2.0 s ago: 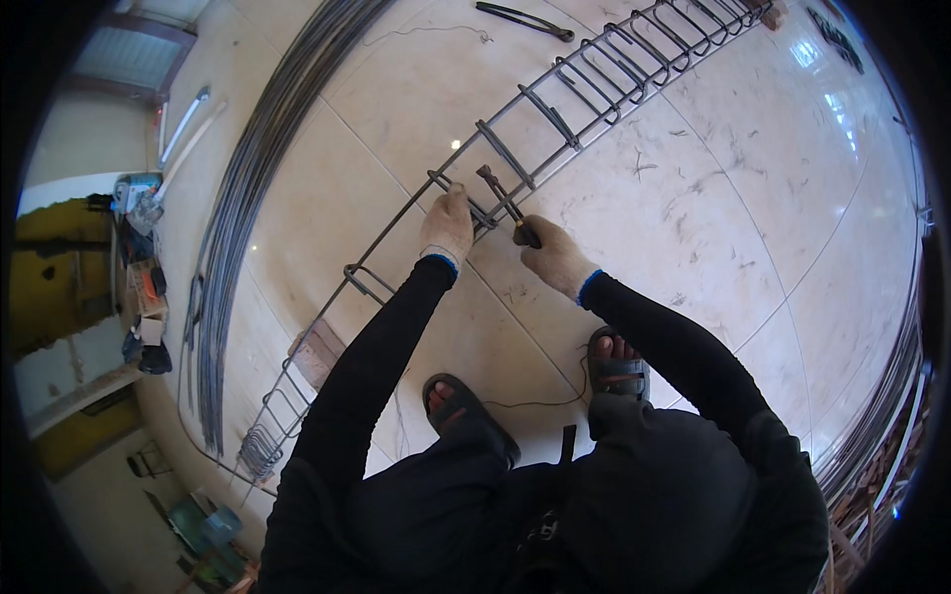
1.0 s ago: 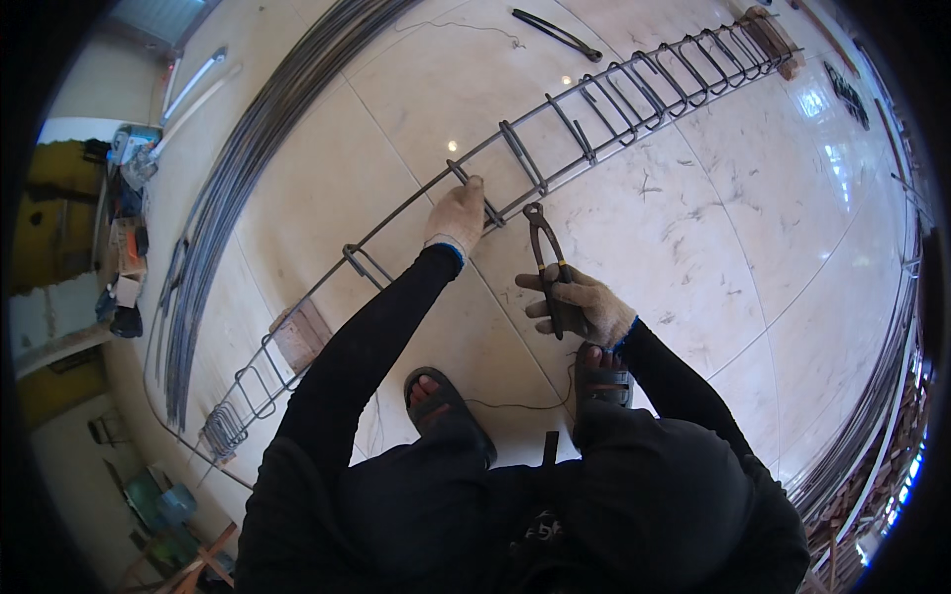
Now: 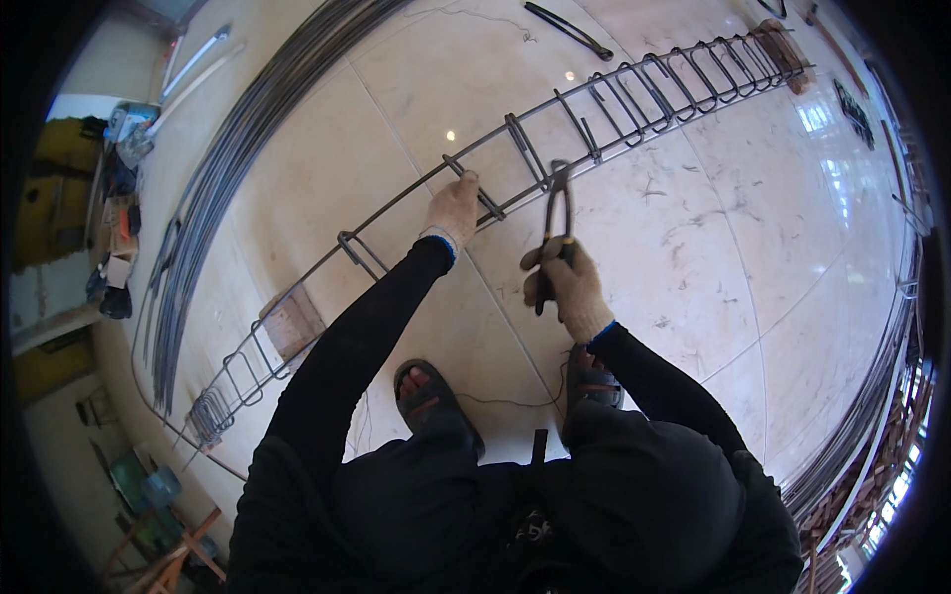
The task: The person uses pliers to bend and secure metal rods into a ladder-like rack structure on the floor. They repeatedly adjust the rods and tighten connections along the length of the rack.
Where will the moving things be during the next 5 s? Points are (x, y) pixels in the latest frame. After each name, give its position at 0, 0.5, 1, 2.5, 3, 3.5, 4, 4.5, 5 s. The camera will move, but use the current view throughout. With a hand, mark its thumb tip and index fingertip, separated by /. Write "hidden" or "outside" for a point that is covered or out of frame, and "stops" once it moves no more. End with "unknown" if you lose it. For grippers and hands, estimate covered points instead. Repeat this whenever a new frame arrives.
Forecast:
black-handled steel pliers: (557, 226) (554, 226) (522, 250) (540, 242) (536, 241) (581, 250) (590, 210) (545, 173) (535, 143)
left hand: (471, 171)/(469, 198) (469, 173)/(465, 199) (466, 169)/(463, 203) (466, 172)/(462, 183) (465, 177)/(463, 188) (469, 178)/(447, 179) (495, 218)/(471, 166) (492, 220)/(449, 149) (495, 219)/(452, 149)
right hand: (547, 257)/(539, 250) (547, 255)/(540, 252) (530, 282)/(522, 276) (537, 268)/(535, 258) (537, 269)/(536, 261) (601, 297)/(591, 269) (600, 262)/(597, 232) (562, 217)/(560, 189) (560, 181)/(551, 162)

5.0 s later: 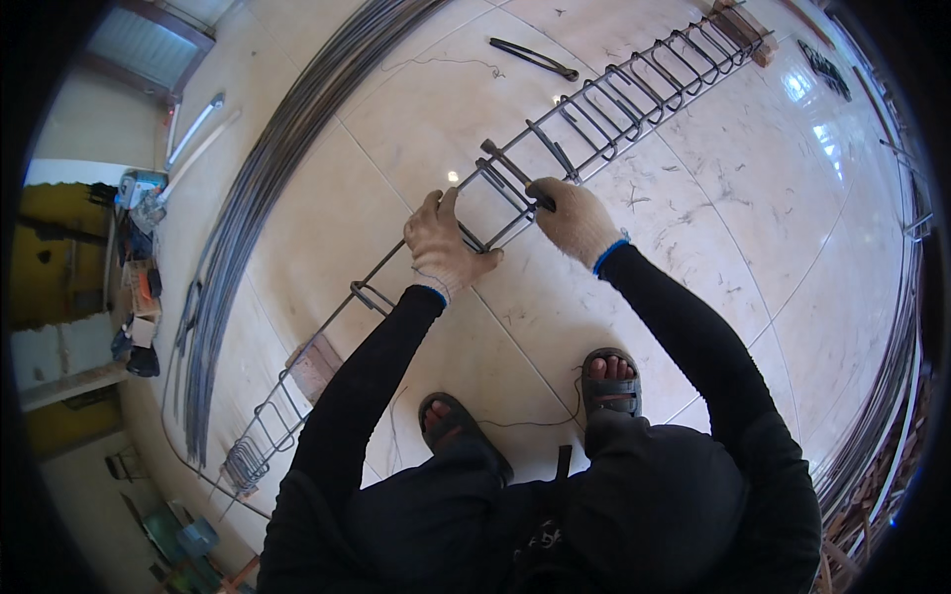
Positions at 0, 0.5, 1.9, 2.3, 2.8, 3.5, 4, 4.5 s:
black-handled steel pliers: (517, 174) (527, 257) (511, 262) (512, 245) (486, 261) (505, 246) (497, 258) (517, 263)
rectangular steel rebar stirrup: (467, 232) (463, 234) (465, 232) (463, 237) (455, 243) stops
left hand: (493, 252)/(444, 192) (489, 256)/(437, 197) (454, 202)/(431, 214) (447, 204)/(432, 215) (440, 209)/(426, 210) (440, 211)/(430, 212) (436, 207)/(428, 209) (437, 213)/(418, 204)
right hand: (546, 206)/(536, 189) (543, 293)/(533, 286) (529, 270)/(517, 273) (519, 259)/(512, 260) (499, 279)/(495, 278) (503, 269)/(497, 266) (509, 271)/(504, 270) (524, 286)/(520, 283)

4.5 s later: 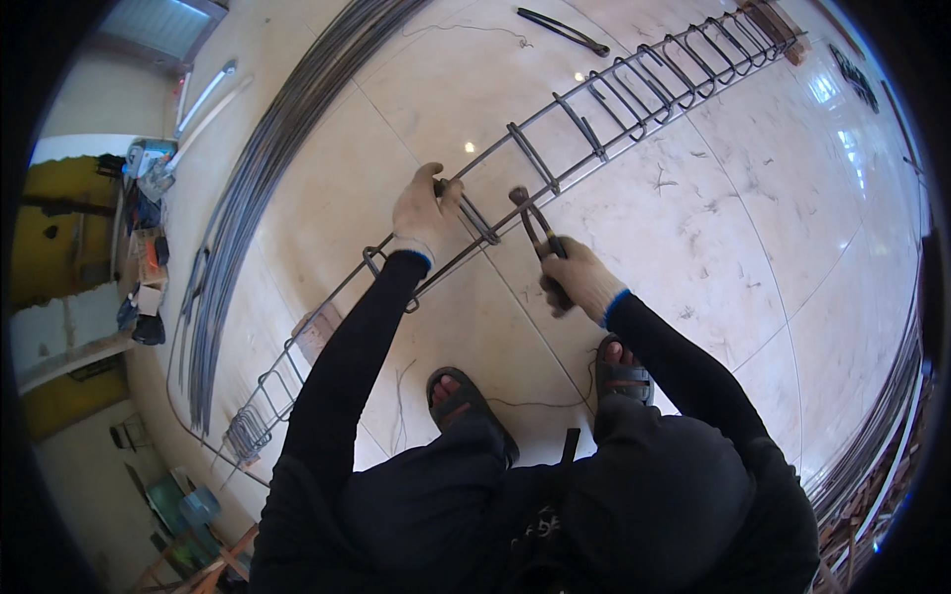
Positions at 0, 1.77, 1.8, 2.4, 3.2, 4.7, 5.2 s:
black-handled steel pliers: (538, 238) (529, 225) (535, 238) (504, 187) (498, 190) (544, 251) (520, 246)
left hand: (457, 181)/(437, 171) (499, 249)/(471, 222) (500, 250)/(470, 221) (500, 245)/(474, 244) (508, 236)/(484, 238) (494, 246)/(441, 174) (495, 246)/(473, 246)
right hand: (544, 262)/(540, 259) (568, 237)/(573, 241) (572, 242)/(577, 246) (509, 204)/(532, 222) (529, 218)/(545, 231) (555, 269)/(544, 275) (532, 266)/(521, 269)

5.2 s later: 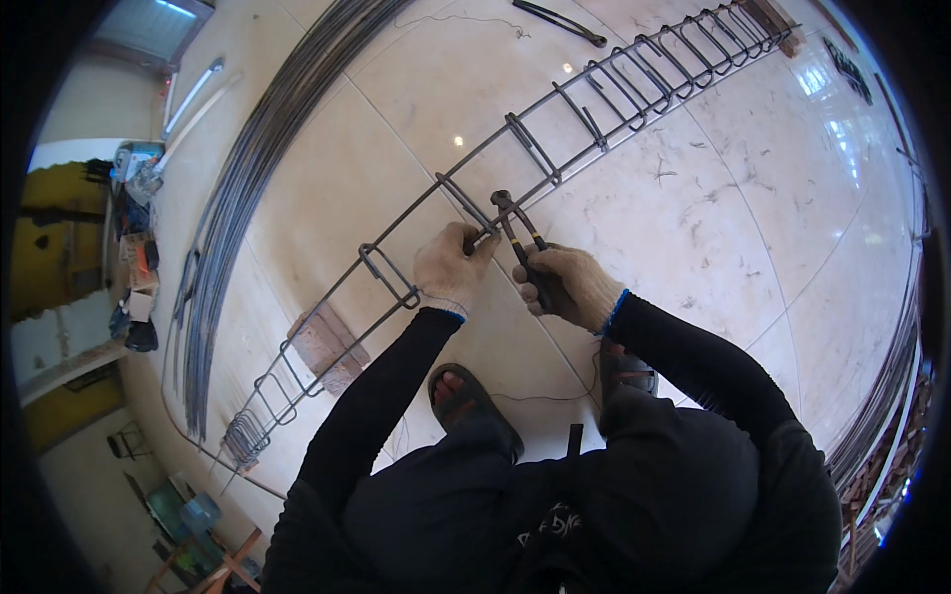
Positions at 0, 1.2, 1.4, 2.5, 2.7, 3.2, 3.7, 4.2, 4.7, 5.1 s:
black-handled steel pliers: (522, 238) (503, 227) (525, 203) (588, 250) (590, 250) (593, 248) (588, 256) (584, 264) stops
rectangular steel rebar stirrup: (388, 276) (388, 276) (388, 276) (388, 276) (383, 279) (374, 285) (342, 318) (334, 316) stops
left hand: (495, 238)/(472, 239) (486, 239)/(469, 238) (485, 237)/(471, 237) (466, 186)/(440, 162) (429, 193)/(400, 178) (387, 276)/(383, 291) (343, 298)/(330, 306) (492, 244)/(442, 174) (494, 238)/(450, 174) (495, 232)/(446, 173)
right hand: (534, 258)/(523, 261) (513, 247)/(515, 254) (527, 230)/(525, 239) (603, 290)/(607, 281) (610, 289)/(615, 281) (613, 284)/(623, 277) (604, 295)/(622, 284) (622, 262)/(631, 246) (545, 157)/(546, 151) (533, 158)/(539, 154)

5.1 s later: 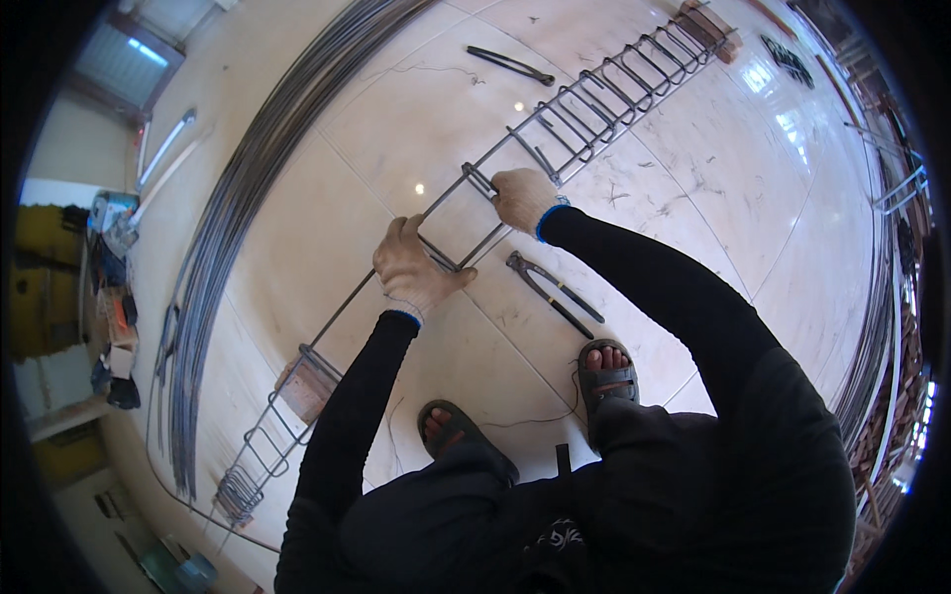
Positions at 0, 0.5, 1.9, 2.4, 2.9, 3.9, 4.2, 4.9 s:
black-handled steel pliers: (553, 291) (548, 290) (539, 221) (543, 220) (572, 209) (549, 194) (535, 218) (542, 217)
left hand: (467, 272)/(417, 221) (462, 276)/(411, 219) (502, 197)/(498, 203) (506, 191)/(503, 203) (497, 189)/(499, 202) (489, 188)/(489, 200) (487, 188)/(490, 199) (496, 192)/(496, 206)
right hand: (495, 199)/(500, 194) (569, 329)/(578, 298) (536, 237)/(540, 248) (539, 231)/(545, 240) (586, 242)/(592, 254) (538, 235)/(548, 248) (539, 245)/(548, 258) (535, 233)/(535, 250)

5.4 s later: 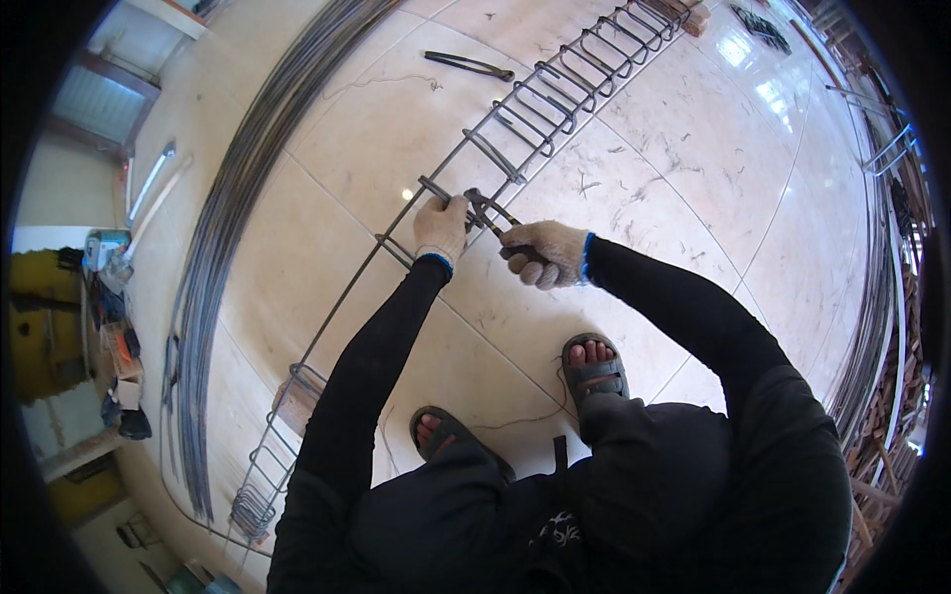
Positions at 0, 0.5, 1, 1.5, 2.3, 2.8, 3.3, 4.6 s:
black-handled steel pliers: (499, 223) (505, 229) (566, 259) (549, 272) (455, 268) (466, 248) (446, 254) (447, 279)
rectangular steel rebar stirrup: (397, 251) (397, 251) (409, 263) (419, 264) (416, 267) (416, 267) (416, 268) (407, 271)
left hand: (461, 193)/(463, 208) (459, 197)/(455, 214) (435, 287)/(379, 227) (442, 283)/(395, 229) (440, 282)/(382, 234) (435, 283)/(384, 234) (444, 285)/(385, 231) (431, 295)/(379, 246)
right hand: (503, 240)/(512, 253) (510, 248)/(517, 267) (581, 295)/(589, 293) (565, 306)/(563, 305) (468, 302)/(478, 303) (462, 279)/(469, 290) (455, 271)/(459, 286) (461, 306)/(469, 313)

